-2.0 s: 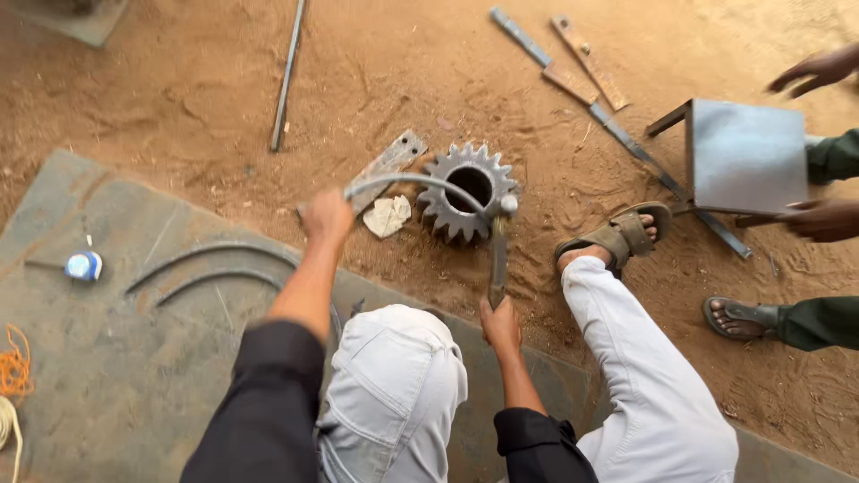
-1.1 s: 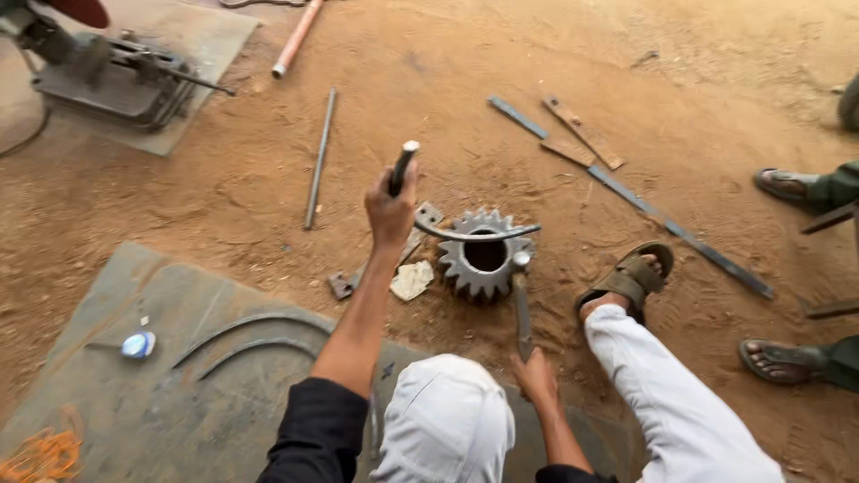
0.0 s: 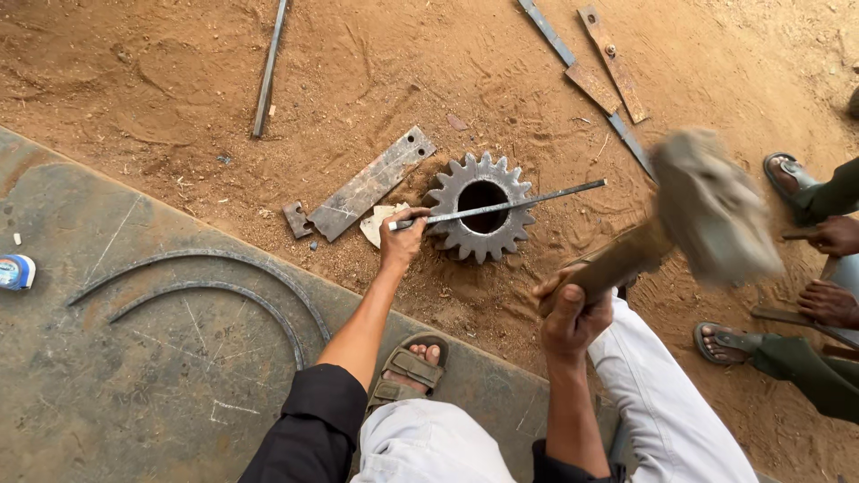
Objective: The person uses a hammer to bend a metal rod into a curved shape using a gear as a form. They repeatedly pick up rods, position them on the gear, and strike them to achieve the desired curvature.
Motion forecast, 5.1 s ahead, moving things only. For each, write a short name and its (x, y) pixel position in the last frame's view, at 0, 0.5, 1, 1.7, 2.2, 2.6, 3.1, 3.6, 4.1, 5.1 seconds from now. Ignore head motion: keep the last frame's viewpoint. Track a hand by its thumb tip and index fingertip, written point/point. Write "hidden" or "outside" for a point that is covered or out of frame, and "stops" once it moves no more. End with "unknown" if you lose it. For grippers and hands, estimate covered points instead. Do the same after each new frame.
wooden-handled hammer: (647, 241) (562, 230) (525, 251) (535, 253) (561, 228) (635, 207) (539, 221) (518, 256) (522, 285) (528, 334)
curved metal rod: (494, 208) (464, 209) (481, 211) (469, 222) (460, 212) (457, 222) (448, 211) (457, 217) (322, 264) (574, 201)
left hand: (424, 217)/(430, 210) (413, 209)/(415, 207) (415, 215)/(418, 210) (409, 210)/(412, 202) (405, 204)/(411, 205) (400, 201)/(404, 199) (402, 173)/(404, 175) (409, 170)/(403, 167) (293, 224)/(308, 246) (496, 278)/(489, 269)
right hand: (561, 284)/(555, 272) (533, 280)/(531, 283) (505, 284)/(512, 293) (504, 286)/(516, 286) (517, 272)/(543, 267) (562, 283)/(570, 280) (519, 292)/(531, 298) (499, 307)/(517, 303) (503, 313)/(497, 326) (550, 210)/(539, 212)

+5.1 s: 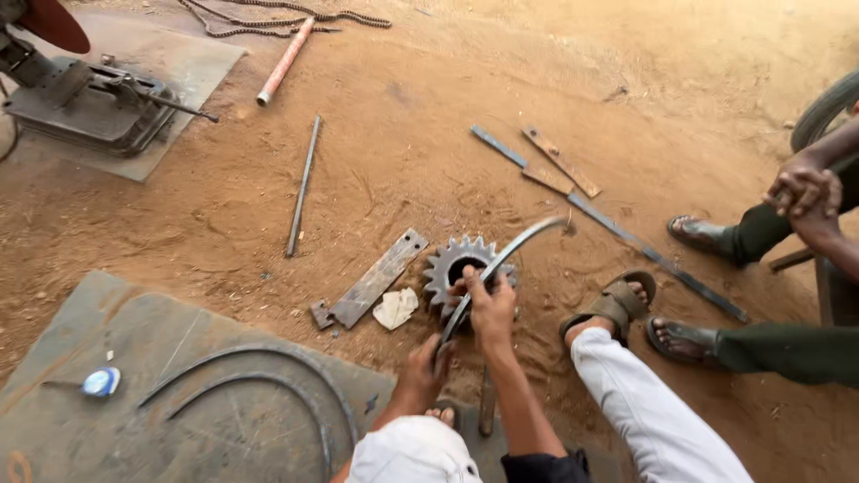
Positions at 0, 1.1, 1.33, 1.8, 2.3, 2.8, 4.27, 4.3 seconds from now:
wooden-handled hammer: (487, 392) (492, 341) (498, 345) (493, 344) (489, 343) (480, 313) (606, 266) (561, 248)
curved metal rod: (495, 263) (444, 256) (449, 260) (453, 244) (465, 244) (470, 251) (449, 250) (449, 247)
left hand: (448, 341)/(444, 335) (400, 327)/(403, 321) (397, 325)/(403, 322) (439, 336)/(437, 310) (397, 269)/(403, 264) (410, 274)/(412, 272) (393, 270)/(397, 265) (393, 269)/(397, 264)
right hand: (469, 272)/(466, 276) (475, 363)/(478, 373) (477, 364)/(482, 374) (476, 365)/(481, 375) (469, 359)/(474, 373) (474, 328)/(475, 347) (491, 267)/(511, 259) (479, 280)/(500, 272)

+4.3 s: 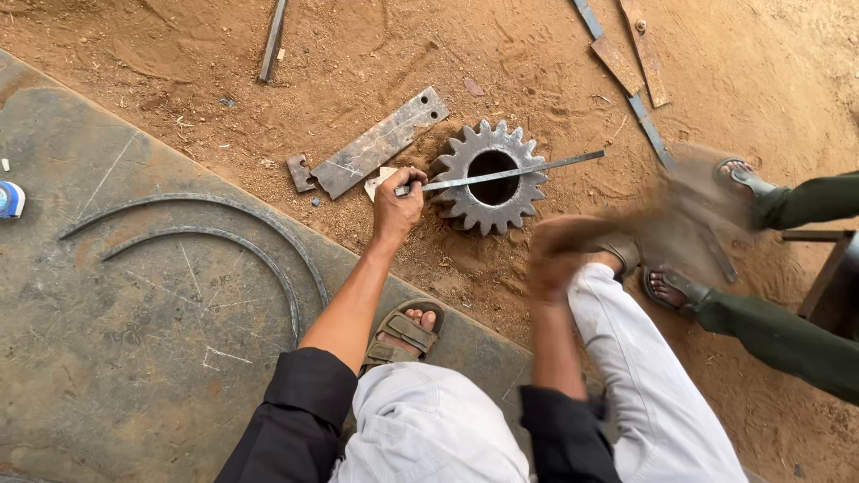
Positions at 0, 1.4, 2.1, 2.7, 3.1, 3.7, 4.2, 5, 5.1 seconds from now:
wooden-handled hammer: (644, 225) (737, 249) (519, 242) (530, 263) (534, 329) (534, 329) (523, 296) (662, 257) (507, 216)
curved metal rod: (497, 176) (473, 194) (471, 208) (468, 228) (486, 272) (510, 239) (499, 184) (506, 175) (491, 182)
left hand: (420, 185)/(426, 180) (414, 182)/(415, 183) (442, 173)/(433, 176) (423, 185)/(414, 189) (452, 224)/(454, 227) (390, 189)/(401, 205) (427, 176)/(431, 198) (433, 197)/(422, 224) (433, 193)/(424, 218)
right hand: (524, 228)/(550, 224) (574, 231)/(592, 232) (510, 285)/(527, 276) (501, 299)/(502, 300) (459, 272)/(471, 253) (586, 200)/(588, 179) (503, 325)/(525, 326) (548, 247)/(570, 230) (504, 251)/(522, 252)

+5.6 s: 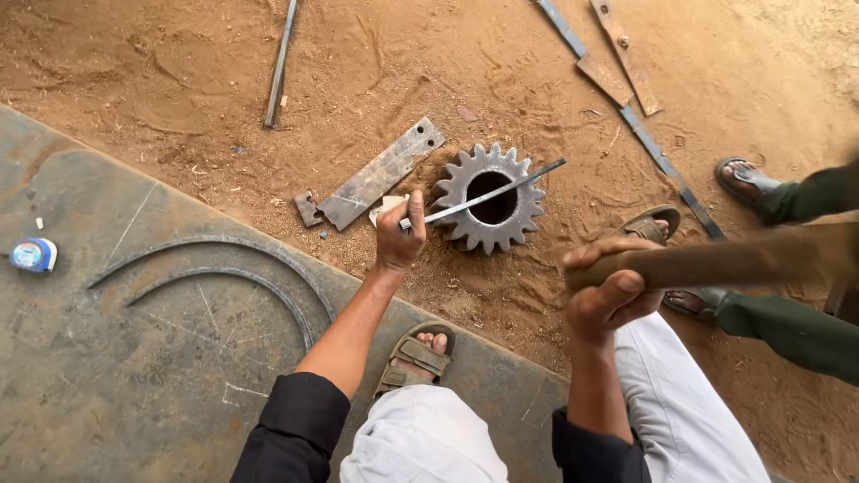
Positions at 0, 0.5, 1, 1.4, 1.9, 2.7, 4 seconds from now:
wooden-handled hammer: (752, 259) (602, 225) (531, 243) (657, 240) (628, 226) (656, 272) (489, 320)
curved metal rod: (476, 200) (465, 223) (467, 218) (471, 223) (465, 237) (473, 222) (442, 258)
left hand: (418, 193)/(423, 213) (418, 201)/(423, 217) (422, 183)/(422, 198) (444, 171)/(437, 194) (452, 166)/(441, 192) (450, 166)/(439, 192) (357, 177)/(367, 202)
right hand: (603, 270)/(595, 249) (554, 282)/(559, 281) (499, 289)/(501, 295) (552, 265)/(561, 263) (561, 283)/(570, 282) (562, 262)/(570, 261) (501, 323)/(518, 308)

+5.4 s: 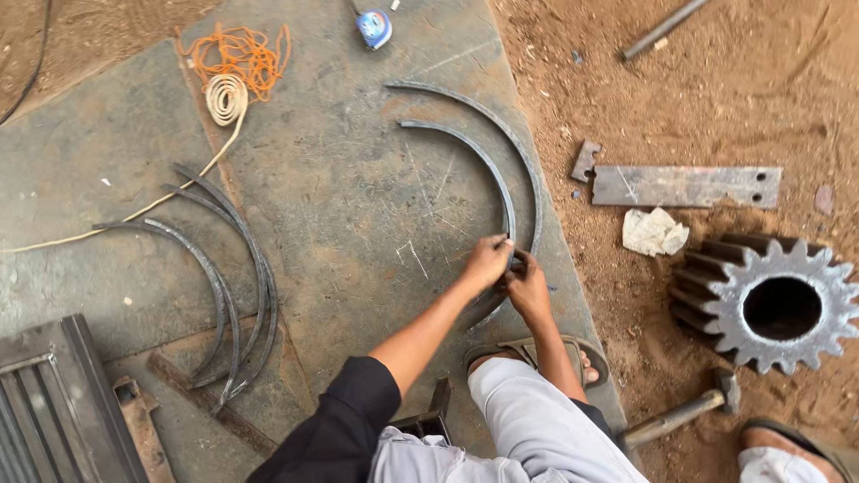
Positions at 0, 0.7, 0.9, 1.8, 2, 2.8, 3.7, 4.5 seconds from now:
left hand: (511, 237)/(506, 234) (466, 150)/(466, 139) (468, 154)/(466, 143) (471, 148)/(468, 133) (473, 157)/(481, 132) (491, 184)/(501, 177) (505, 180)/(506, 182) (526, 173)/(517, 174)
right hand: (503, 271)/(512, 250) (501, 284)/(517, 256) (497, 287)/(508, 267) (499, 282)/(505, 268) (501, 285)/(507, 271) (504, 283)/(509, 270) (502, 278)/(509, 265) (505, 274)/(511, 261)

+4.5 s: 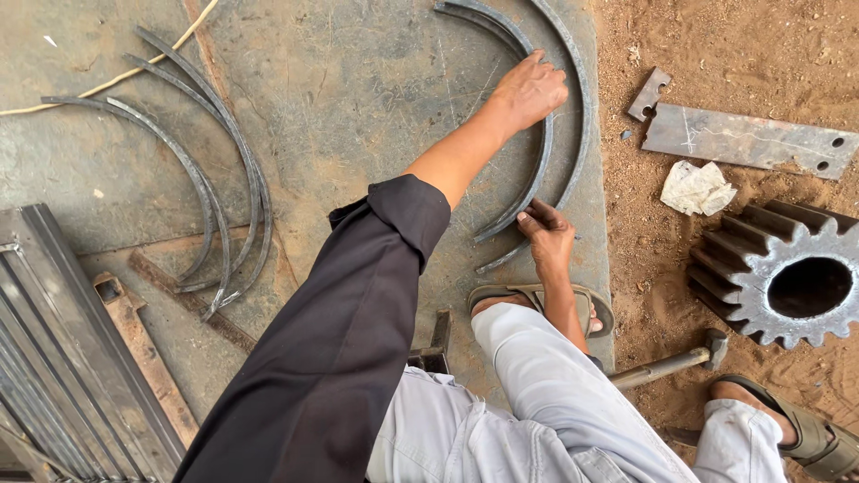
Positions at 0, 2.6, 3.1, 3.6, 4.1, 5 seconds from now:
curved metal rod: (548, 114) (531, 100) (528, 89) (531, 97) (532, 97) (650, 234)
left hand: (561, 93)/(550, 94) (428, 19)/(425, 24) (399, 26)/outside (406, 32)/outside (408, 34)/(411, 14) (641, 111)/(632, 103)
right hand: (520, 214)/(528, 199) (521, 211)/(526, 199) (526, 213)/(527, 199) (521, 212)/(526, 196) (521, 214)/(526, 197) (776, 355)/(743, 332)

